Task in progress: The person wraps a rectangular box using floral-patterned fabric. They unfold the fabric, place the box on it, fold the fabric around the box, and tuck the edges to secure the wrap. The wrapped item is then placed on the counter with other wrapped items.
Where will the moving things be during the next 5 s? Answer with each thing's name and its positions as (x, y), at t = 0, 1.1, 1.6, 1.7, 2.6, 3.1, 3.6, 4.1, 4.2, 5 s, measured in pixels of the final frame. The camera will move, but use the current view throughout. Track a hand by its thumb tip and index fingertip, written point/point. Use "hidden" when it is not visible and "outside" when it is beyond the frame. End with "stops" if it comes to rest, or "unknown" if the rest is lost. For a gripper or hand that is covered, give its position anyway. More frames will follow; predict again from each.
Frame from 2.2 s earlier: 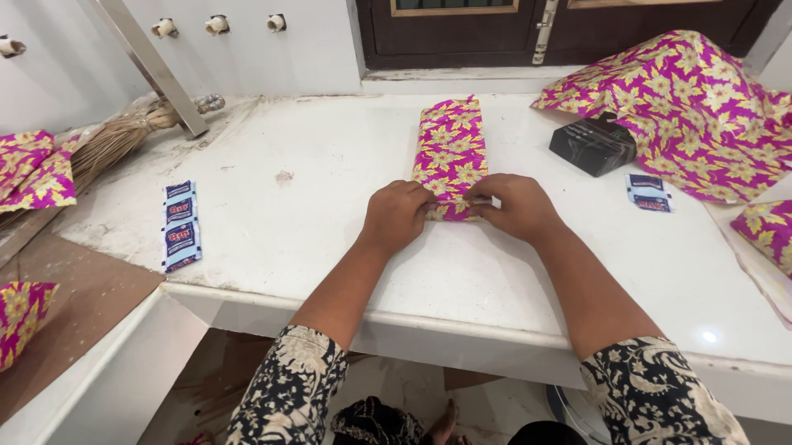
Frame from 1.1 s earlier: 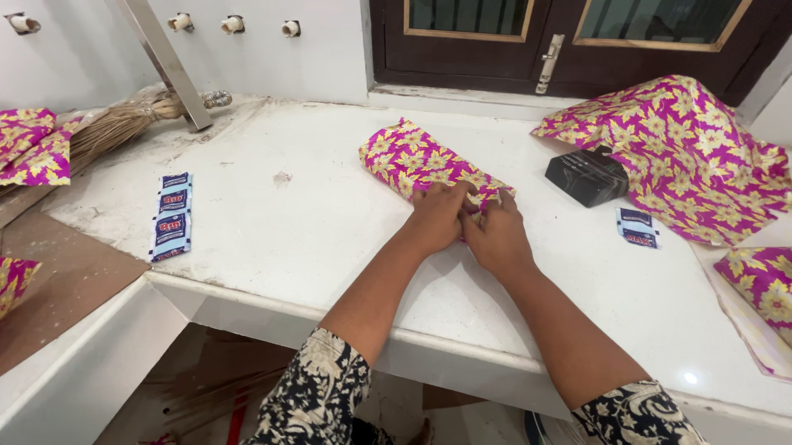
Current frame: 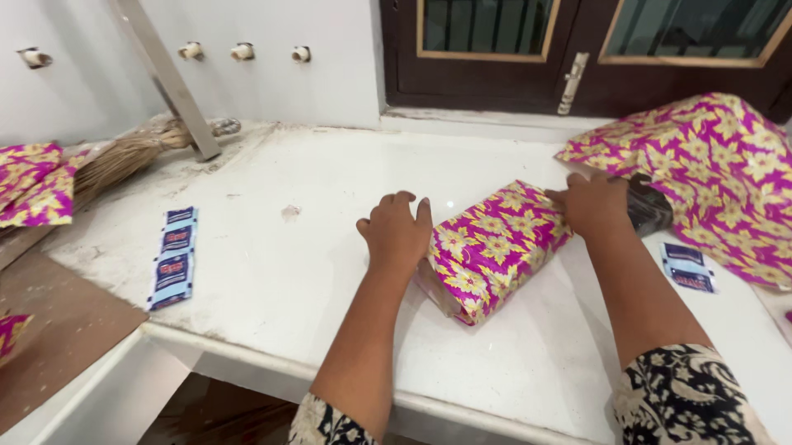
box wrapped in pink floral paper: (495, 251) (514, 270) (514, 266) (511, 265) (474, 284) (470, 279) (470, 279) (469, 277) (477, 271) (485, 291)
left hand: (423, 204)/(412, 201) (456, 219)/(453, 196) (459, 221)/(461, 202) (463, 210)/(463, 201) (478, 176)/(475, 174) (475, 191)/(475, 192) (472, 200)/(474, 191) (473, 193)/(473, 184) (477, 192)/(476, 183) (440, 304)/(476, 266)
right hand: (561, 209)/(545, 192) (498, 214)/(491, 194) (499, 212)/(495, 189) (499, 211)/(494, 189) (487, 213)/(489, 177) (482, 219)/(492, 188) (479, 220)/(501, 186) (478, 215)/(497, 189) (479, 211)/(498, 183) (487, 227)/(507, 201)

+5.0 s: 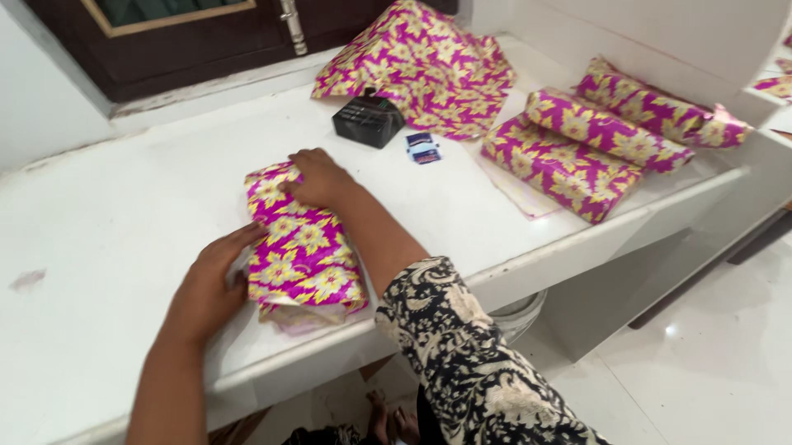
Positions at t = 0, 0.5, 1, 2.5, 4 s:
box wrapped in pink floral paper: (301, 245) (302, 244) (311, 228) (308, 220) (325, 232)
left hand: (249, 278)/(262, 228) (273, 294)/(272, 242) (266, 275)/(269, 243) (292, 283)/(299, 267) (284, 213)/(278, 187)
right hand: (283, 188)/(293, 157) (282, 190)/(294, 158) (285, 175)/(293, 149) (285, 169)/(292, 145) (301, 169)/(301, 150)

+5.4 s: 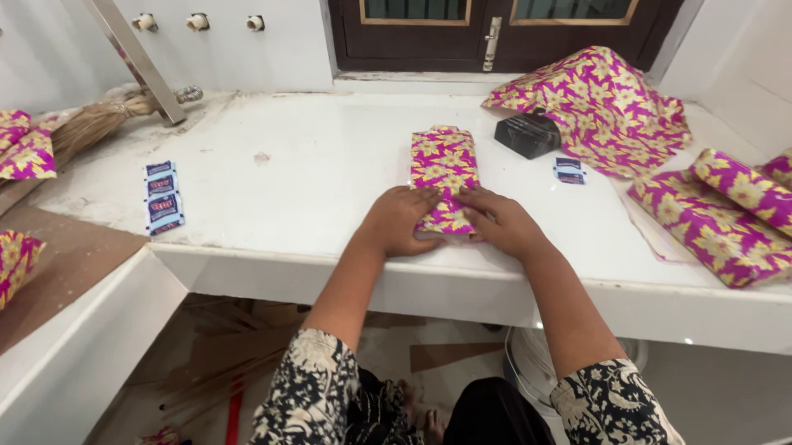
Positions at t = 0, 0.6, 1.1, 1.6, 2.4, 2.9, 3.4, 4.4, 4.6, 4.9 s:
box wrapped in pink floral paper: (444, 182) (444, 178) (446, 209) (450, 217) (445, 213) (444, 193) (447, 183) stops
left hand: (442, 243)/(438, 195) (429, 229)/(433, 209) (426, 223)/(424, 216) (429, 227)/(427, 215) (429, 219)/(425, 212) (436, 217)/(431, 210) (436, 216)/(434, 209) (431, 222)/(433, 209) (432, 222)/(431, 211) (432, 219)/(428, 215)
right hand: (468, 211)/(461, 198) (462, 230)/(455, 205) (470, 220)/(461, 204) (475, 227)/(469, 214) (474, 233)/(477, 235) (465, 231)/(473, 226) (468, 225)/(475, 225) (474, 226)/(461, 197) (477, 218)/(468, 203) (474, 221)/(466, 205)

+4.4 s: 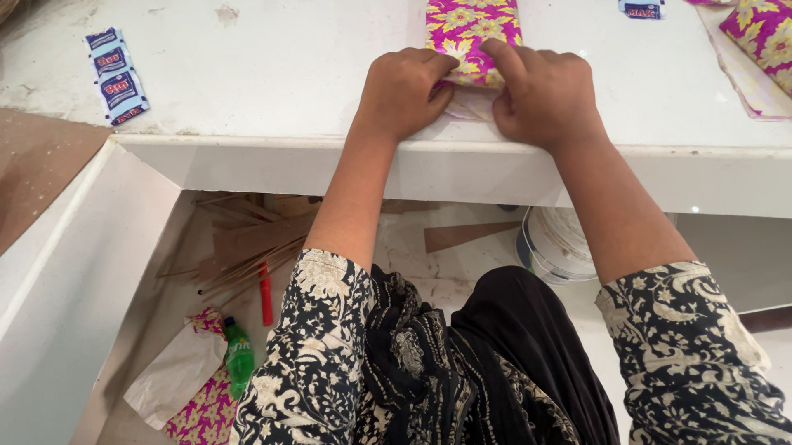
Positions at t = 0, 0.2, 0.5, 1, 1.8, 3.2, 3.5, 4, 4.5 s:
box wrapped in pink floral paper: (473, 32) (475, 31) (475, 29) outside outside outside stops
left hand: (448, 85)/(452, 65) (449, 85)/(450, 69) (449, 82)/(444, 76) (437, 64)/(437, 62) (446, 56)/(442, 48) (457, 71)/(445, 49) (445, 75)/(450, 39) (439, 63)/(439, 58) (457, 61)/(469, 32)
right hand: (506, 90)/(494, 44) (510, 80)/(502, 55) (504, 85)/(497, 60) (503, 62)/(522, 22) (498, 73)/(510, 71) (497, 61)/(509, 52) (507, 55)/(514, 47) (505, 58)/(510, 31) (512, 51)/(507, 44)

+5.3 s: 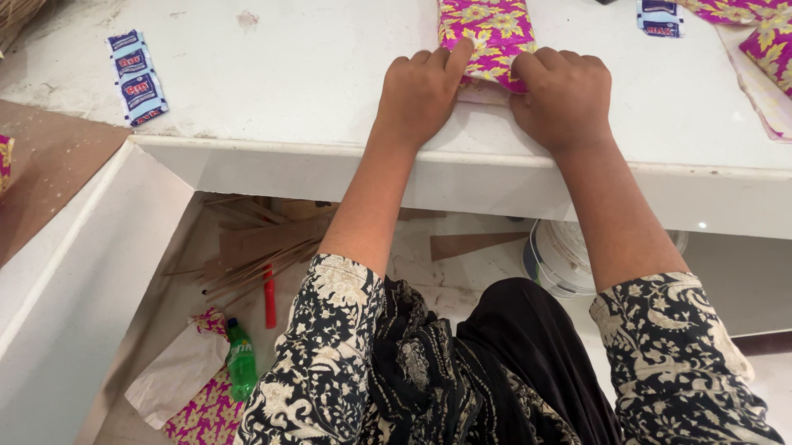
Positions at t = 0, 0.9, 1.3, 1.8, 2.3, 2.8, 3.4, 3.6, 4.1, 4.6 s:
box wrapped in pink floral paper: (486, 32) (486, 34) (487, 38) (485, 43) (489, 44) (488, 37) (485, 13) (488, 15) (487, 23) (488, 31)
left hand: (456, 74)/(462, 45) (443, 71)/(451, 48) (453, 81)/(462, 41) (455, 75)/(464, 54) (460, 97)/(456, 93) (471, 97)/(468, 50) (463, 88)/(471, 87) (462, 96)/(464, 100) (442, 73)/(443, 69) (431, 91)/(449, 80)
right hand: (523, 88)/(527, 83) (519, 89)/(515, 66) (512, 80)/(506, 71) (518, 89)/(511, 77) (522, 108)/(522, 95) (531, 75)/(553, 36) (488, 69)/(498, 59) (478, 73)/(487, 74) (461, 98)/(460, 94) (488, 99)/(463, 80)

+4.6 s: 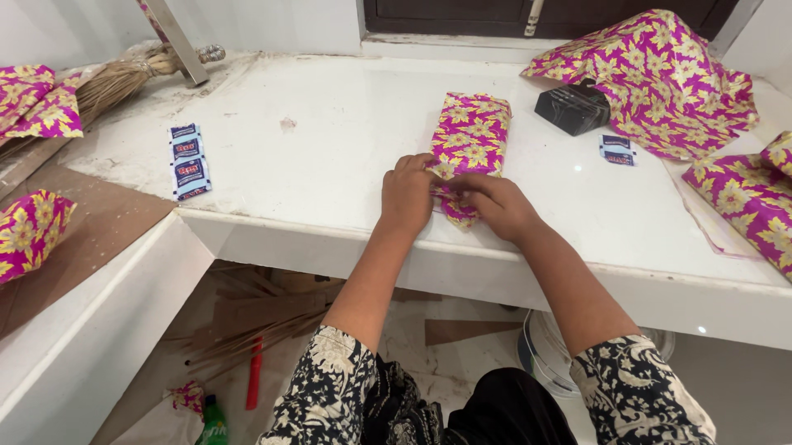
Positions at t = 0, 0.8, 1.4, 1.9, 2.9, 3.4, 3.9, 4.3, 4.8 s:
left hand: (428, 189)/(442, 181) (429, 194)/(436, 195) (429, 193)/(436, 195) (432, 192)/(435, 196) (444, 203)/(436, 205) (421, 188)/(436, 180) (415, 193)/(434, 159) (432, 209)/(443, 180) (422, 203)/(425, 198)
right hand: (472, 197)/(453, 182) (455, 218)/(453, 197) (462, 209)/(459, 200) (469, 208)/(466, 202) (506, 222)/(489, 214) (530, 188)/(502, 173) (507, 200)/(481, 186) stops

